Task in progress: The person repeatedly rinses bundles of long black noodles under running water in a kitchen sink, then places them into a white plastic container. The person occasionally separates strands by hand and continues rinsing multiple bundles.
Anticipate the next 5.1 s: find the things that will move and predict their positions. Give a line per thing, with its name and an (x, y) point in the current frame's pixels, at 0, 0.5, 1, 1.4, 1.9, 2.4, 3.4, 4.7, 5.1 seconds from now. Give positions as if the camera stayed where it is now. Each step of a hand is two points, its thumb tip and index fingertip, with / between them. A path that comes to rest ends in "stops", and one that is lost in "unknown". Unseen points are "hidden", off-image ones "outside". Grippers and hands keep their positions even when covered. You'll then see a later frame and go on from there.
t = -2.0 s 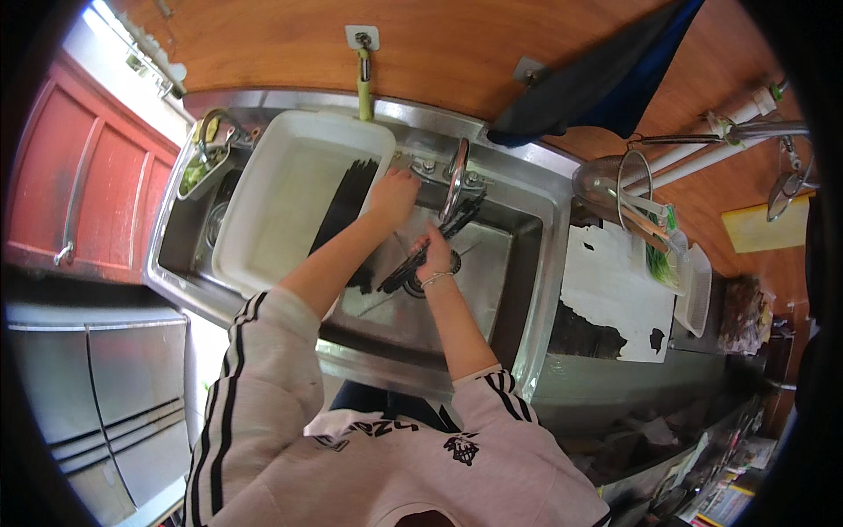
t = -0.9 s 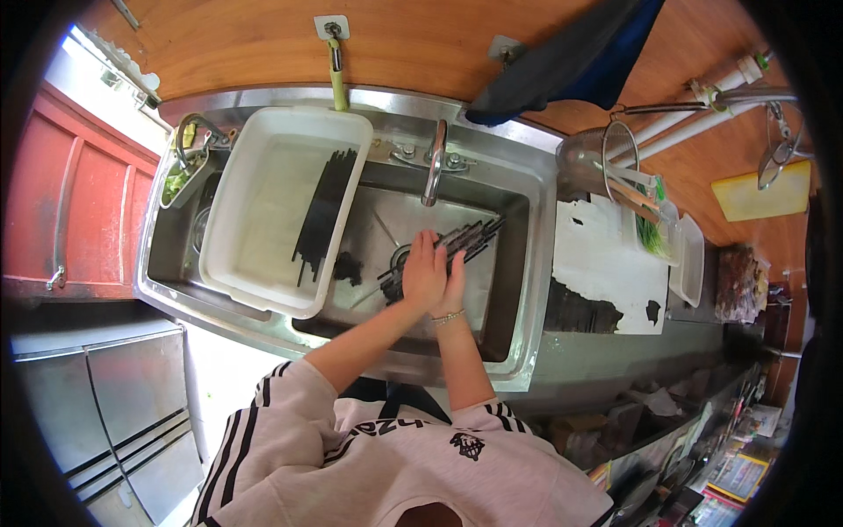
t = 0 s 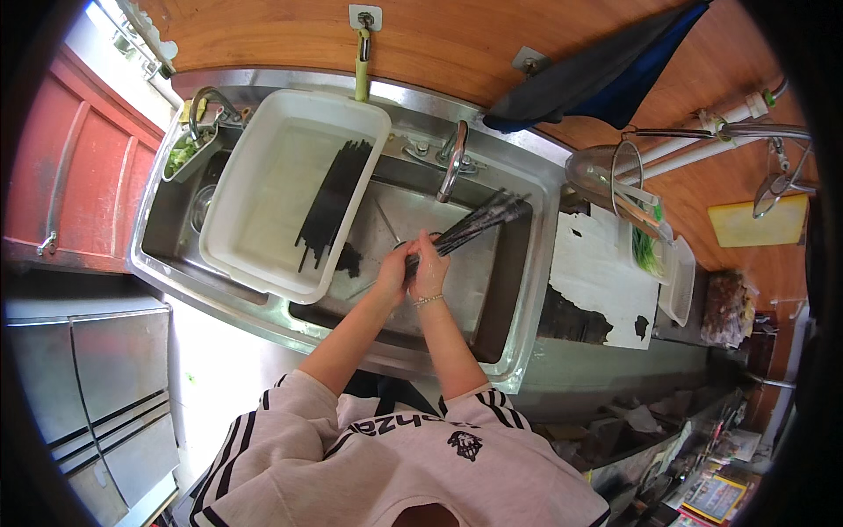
bundle of black chopsticks: (458, 235) (463, 225) (465, 231) (452, 250) (448, 271) (439, 251) (440, 237) (442, 221) (471, 210)
left hand: (404, 244)/(419, 245) (438, 231)/(419, 206) (444, 273)/(438, 243) (409, 264)/(415, 255) (436, 290)/(432, 266) (412, 247)/(395, 223) (430, 230)/(416, 204) (418, 237)/(411, 208) (436, 222)/(418, 187)
right hand: (432, 229)/(430, 240) (472, 251)/(436, 230) (457, 228)/(446, 225) (425, 251)/(422, 263) (474, 268)/(450, 264) (431, 253)/(408, 236) (455, 239)/(414, 216) (429, 238)/(410, 230) (470, 261)/(430, 217)

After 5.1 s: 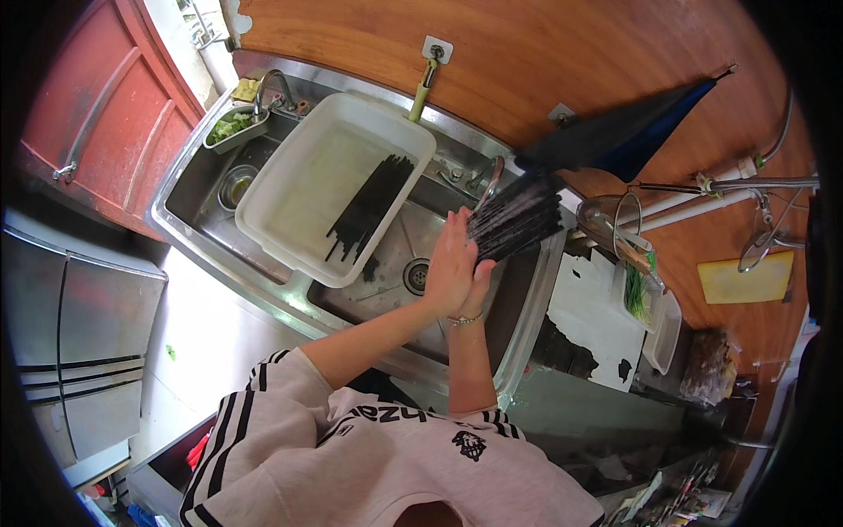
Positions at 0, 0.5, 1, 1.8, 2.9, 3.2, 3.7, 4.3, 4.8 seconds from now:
bundle of black chopsticks: (498, 229) (501, 219) (480, 214) (503, 224) (479, 220) (484, 226) (486, 209) (470, 218) (449, 278)
left hand: (468, 234)/(456, 203) (469, 225)/(463, 188) (432, 223)/(446, 218) (467, 229)/(454, 194) (434, 228)/(448, 227) (448, 226)/(446, 199) (460, 232)/(454, 200) (410, 237)/(424, 220) (427, 259)/(450, 244)
right hand: (494, 268)/(460, 231) (475, 231)/(464, 205) (440, 223)/(437, 216) (485, 240)/(454, 211) (452, 226)/(440, 230) (468, 244)/(447, 212) (470, 257)/(450, 220) (453, 203)/(447, 215) (460, 297)/(444, 296)

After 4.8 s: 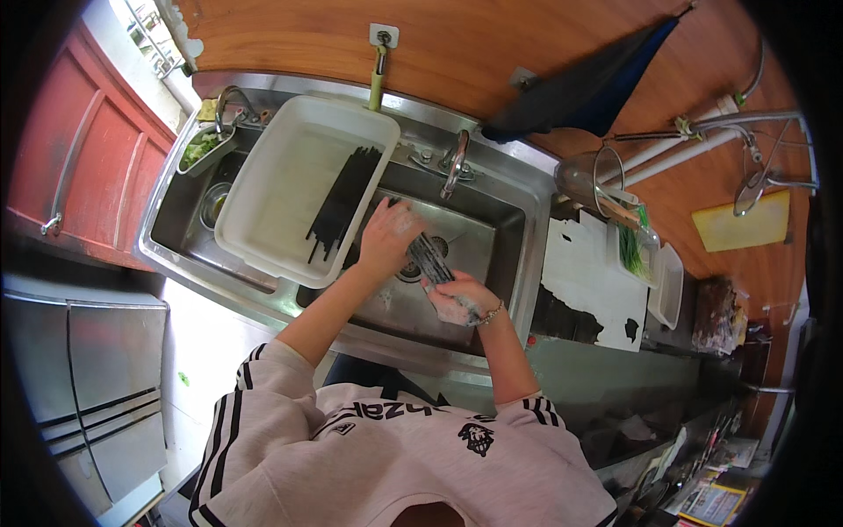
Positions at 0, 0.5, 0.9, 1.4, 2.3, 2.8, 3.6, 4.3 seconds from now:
bundle of black chopsticks: (429, 261) (442, 241) (438, 224) (450, 234) (465, 214) (443, 265) (446, 225) (448, 196)
left hand: (406, 245)/(425, 227) (433, 243)/(419, 222) (430, 252)/(416, 225) (403, 244)/(411, 240) (443, 252)/(429, 220) (421, 276)/(432, 250) (424, 239)/(411, 216) (431, 220)/(429, 196)
right hand: (443, 279)/(427, 280) (443, 248)/(416, 237) (432, 245)/(413, 238) (417, 236)/(407, 238) (440, 227)/(435, 213) (433, 274)/(425, 281) (440, 235)/(413, 218) (466, 228)/(438, 205)

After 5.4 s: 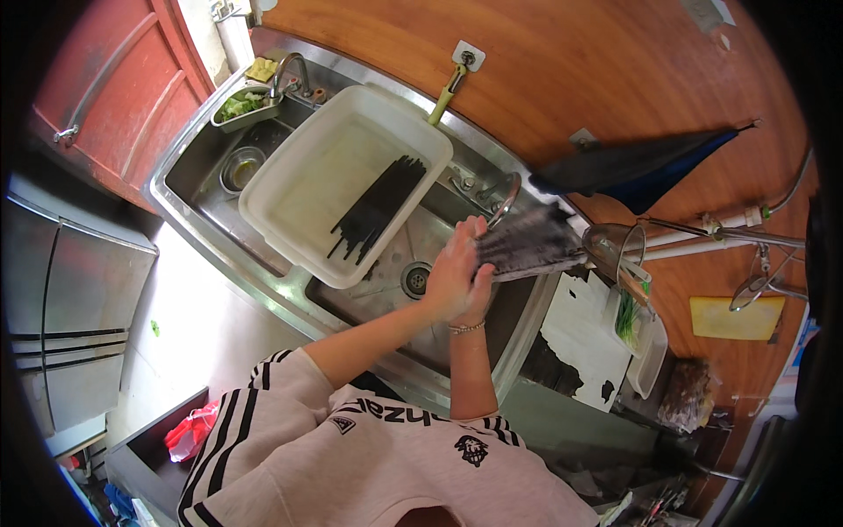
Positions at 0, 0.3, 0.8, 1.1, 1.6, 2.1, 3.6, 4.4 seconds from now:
bundle of black chopsticks: (514, 248) (522, 251) (513, 233) (524, 228) (514, 246) (509, 242) (466, 244) (423, 300)
left hand: (484, 251)/(478, 214) (487, 262)/(486, 221) (484, 250)/(479, 208) (488, 251)/(483, 208) (465, 249)/(468, 235) (480, 245)/(470, 215) (460, 243)/(475, 253) (449, 286)/(438, 270)
right hand: (492, 271)/(466, 230) (499, 284)/(487, 238) (497, 273)/(473, 233) (496, 254)/(485, 217) (480, 246)/(468, 233) (502, 291)/(470, 238) (439, 272)/(431, 273) (448, 302)/(437, 283)

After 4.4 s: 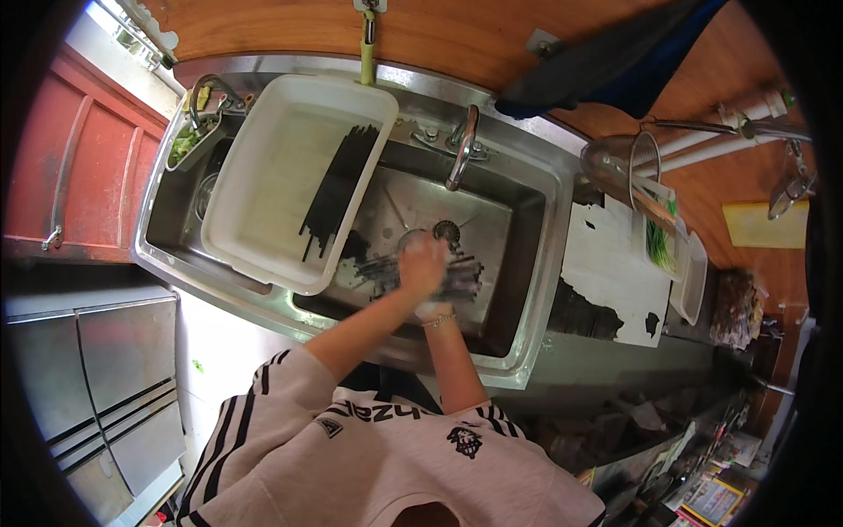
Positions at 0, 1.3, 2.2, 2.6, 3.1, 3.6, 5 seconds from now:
bundle of black chopsticks: (421, 273) (434, 298) (438, 272) (422, 241) (440, 203) (445, 211) (439, 218)
left hand: (445, 252)/(430, 236) (431, 313)/(420, 331) (463, 248)/(452, 232) (449, 238)/(449, 228) (424, 156)/(417, 157) (452, 209)/(447, 208) (427, 213)/(422, 213)
right hand: (449, 268)/(432, 250) (469, 267)/(455, 268) (478, 254)/(454, 234) (456, 212)/(450, 213) (443, 179)/(441, 185) (469, 209)/(450, 197) (461, 211)/(428, 201)

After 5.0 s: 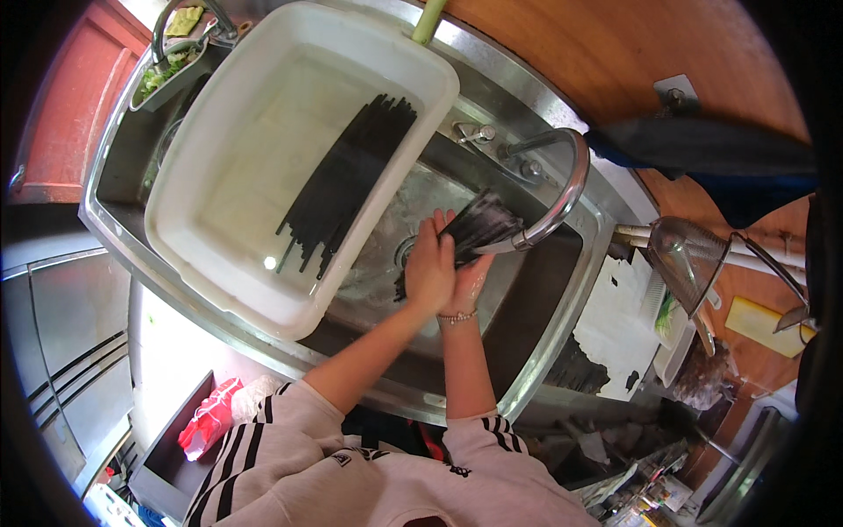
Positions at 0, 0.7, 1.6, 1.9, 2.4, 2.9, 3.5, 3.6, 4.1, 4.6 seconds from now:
bundle of black chopsticks: (461, 240) (438, 249) (441, 252) (413, 259) (426, 279) (436, 248) (452, 264) (450, 257) (454, 245) (456, 237)
left hand: (449, 231)/(438, 224) (442, 245)/(418, 229) (418, 280)/(412, 265) (372, 263)/(380, 267) (414, 331)/(407, 317) (379, 249)/(390, 254) (452, 242)/(442, 224) (448, 241)/(433, 218) (462, 231)/(448, 207) (470, 233)/(448, 205)
right hand: (494, 242)/(453, 215) (470, 254)/(444, 231) (446, 229)/(439, 236) (428, 227)/(423, 241) (422, 270)/(414, 276) (486, 208)/(483, 212) (461, 265)/(450, 232) (465, 261)/(447, 231) (485, 252)/(451, 223) (507, 253)/(471, 220)

